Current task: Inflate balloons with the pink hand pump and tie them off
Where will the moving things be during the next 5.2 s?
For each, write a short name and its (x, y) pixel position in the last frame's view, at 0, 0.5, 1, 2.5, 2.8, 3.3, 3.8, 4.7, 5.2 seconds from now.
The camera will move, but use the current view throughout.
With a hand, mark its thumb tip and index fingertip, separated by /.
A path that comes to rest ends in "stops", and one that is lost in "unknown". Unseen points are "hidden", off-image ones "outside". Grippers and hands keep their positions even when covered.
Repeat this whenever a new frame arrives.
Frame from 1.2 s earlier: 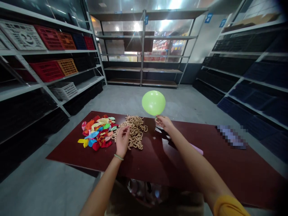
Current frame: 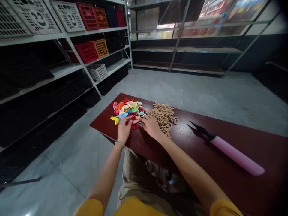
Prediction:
red balloon with gold print: hidden (134, 114) (161, 115) (166, 119) (159, 118) (159, 118) (160, 118) (154, 113) (157, 118)
pink hand pump with black nozzle: (228, 150) (228, 150) (228, 150) (214, 142) (191, 150) (185, 148) (176, 142) (198, 170) (184, 161)
left hand: (132, 121)/(133, 118) (127, 121)/(128, 119) (162, 124)/(163, 122) (171, 120)/(171, 118) (162, 118)/(163, 115) (162, 118)/(163, 115) (163, 118)/(166, 121) (161, 119)/(163, 123) (164, 125)/(166, 130)
right hand: (142, 122)/(139, 121) (137, 111)/(135, 113) (162, 109)/(161, 109) (217, 151)/(220, 138) (193, 157)/(194, 141) (188, 154)/(190, 139) (179, 151)/(181, 135) (211, 186)/(211, 168) (196, 176)/(196, 158)

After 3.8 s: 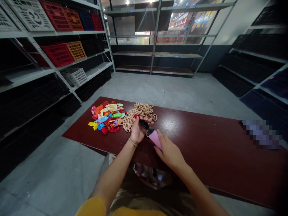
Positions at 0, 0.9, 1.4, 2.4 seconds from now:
red balloon with gold print: (136, 117) (129, 113) (133, 117) (131, 113)
pink hand pump with black nozzle: (155, 138) (176, 162) (165, 155) (160, 148)
left hand: (139, 116)/(142, 119) (136, 117)/(139, 121) (140, 123)/(143, 127) (138, 118)/(141, 122)
right hand: (157, 145)/(157, 131) (184, 172)/(182, 155) (171, 166)/(170, 149) (166, 159)/(165, 144)

